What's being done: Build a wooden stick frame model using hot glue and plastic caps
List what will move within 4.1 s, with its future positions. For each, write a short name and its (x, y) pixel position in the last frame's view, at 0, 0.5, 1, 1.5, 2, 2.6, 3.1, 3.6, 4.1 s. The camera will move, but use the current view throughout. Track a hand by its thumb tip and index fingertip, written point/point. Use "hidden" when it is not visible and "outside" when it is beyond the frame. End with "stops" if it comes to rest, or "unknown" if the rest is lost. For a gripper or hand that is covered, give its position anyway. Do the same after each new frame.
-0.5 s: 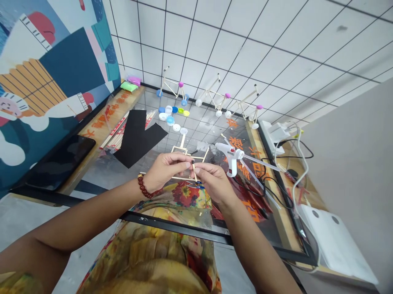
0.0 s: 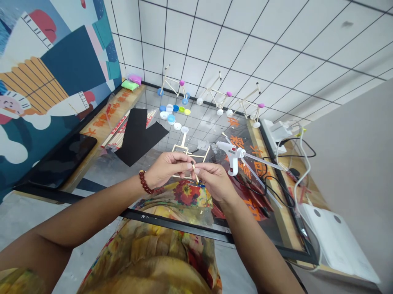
short wooden stick with black tips: (195, 172) (194, 171) (191, 167) (192, 168) (194, 169) (194, 171) (192, 169) (193, 171) (188, 166)
left hand: (196, 167)/(195, 165) (195, 166)/(194, 165) (195, 165)/(192, 164) (195, 165)/(193, 165) (192, 159)/(195, 162) (194, 164)/(196, 164) (194, 165)/(193, 165) (194, 165)/(193, 165) (191, 163)/(191, 163)

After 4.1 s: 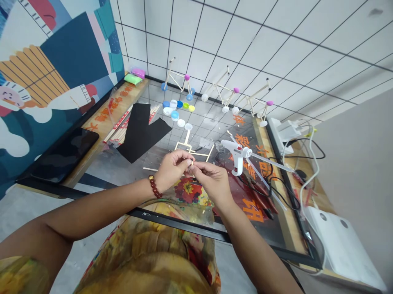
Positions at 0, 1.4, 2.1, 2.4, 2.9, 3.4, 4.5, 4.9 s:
short wooden stick with black tips: (192, 165) (197, 161) (196, 161) (196, 160) (196, 158) (199, 156) (192, 156) (195, 157)
left hand: (195, 162)/(194, 162) (196, 161)/(196, 155) (196, 162)/(199, 155) (197, 164)/(200, 159) (192, 152)/(189, 153) (196, 154)/(190, 160) (197, 159)/(195, 158) (196, 158)/(193, 160)
right hand: (191, 167)/(187, 165) (199, 163)/(194, 161) (198, 164)/(195, 161) (195, 166)/(192, 164) (198, 166)/(200, 156) (203, 166)/(206, 154) (200, 162)/(200, 158) (203, 161)/(203, 165)

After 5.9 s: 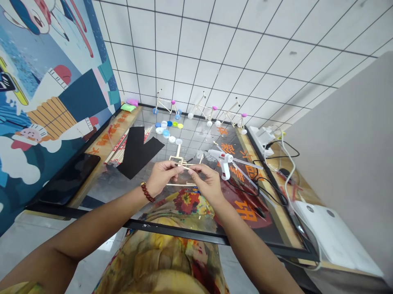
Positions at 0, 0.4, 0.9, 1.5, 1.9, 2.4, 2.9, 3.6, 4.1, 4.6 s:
short wooden stick with black tips: (185, 167) (187, 168) (203, 156) (212, 155) (193, 138) (184, 141) (181, 140) stops
wooden stick frame with white caps: (176, 158) (176, 158) (177, 159) (182, 156) (185, 158) (178, 163) stops
left hand: (185, 168)/(183, 171) (180, 161)/(182, 162) (181, 146)/(172, 149) (192, 141)/(190, 140) (195, 143)/(195, 142) (191, 144)/(193, 145) (190, 142)/(191, 143) stops
right hand: (191, 171)/(188, 171) (192, 171)/(189, 170) (204, 161)/(202, 161) (211, 159)/(207, 157) (200, 139)/(195, 137) (195, 144)/(189, 141) stops

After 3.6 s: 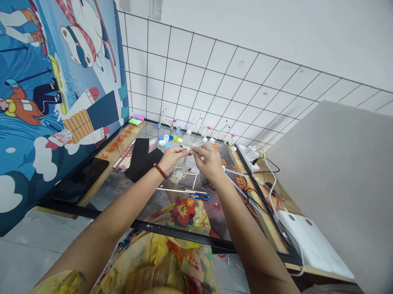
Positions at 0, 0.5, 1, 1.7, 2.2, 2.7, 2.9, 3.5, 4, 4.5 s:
short wooden stick with black tips: (187, 148) (186, 147) (187, 148) (187, 148) (186, 148) (187, 148) (186, 148) (197, 160) (190, 173) (187, 172)
right hand: (195, 152)/(188, 150) (195, 152)/(188, 149) (194, 152)/(189, 150) (194, 153)/(190, 150) (194, 153)/(189, 151) (194, 153)/(189, 151) (193, 153)/(188, 150) (203, 164)/(201, 165) (194, 175)/(191, 176) (216, 174)/(221, 174)

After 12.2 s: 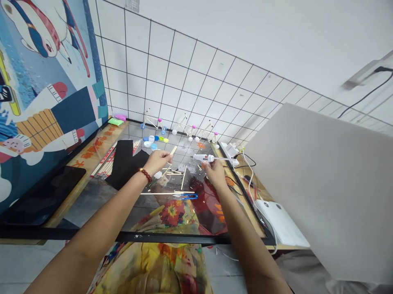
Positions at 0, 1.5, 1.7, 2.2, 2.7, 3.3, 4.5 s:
short wooden stick with black tips: (176, 174) (177, 170) (182, 159) (186, 145) (183, 146) stops
wooden stick frame with white caps: (165, 167) (160, 159) (166, 163) (173, 165) stops
left hand: (174, 156)/(172, 163) (166, 147)/(165, 151) (174, 150)/(172, 157) (181, 157)/(181, 156) (182, 158)/(182, 159) (182, 158)/(181, 161) (183, 160)/(183, 162)
right hand: (205, 162)/(208, 161) (182, 173)/(179, 173) (187, 162)/(185, 162) (192, 150)/(188, 149) (191, 151)/(187, 150) stops

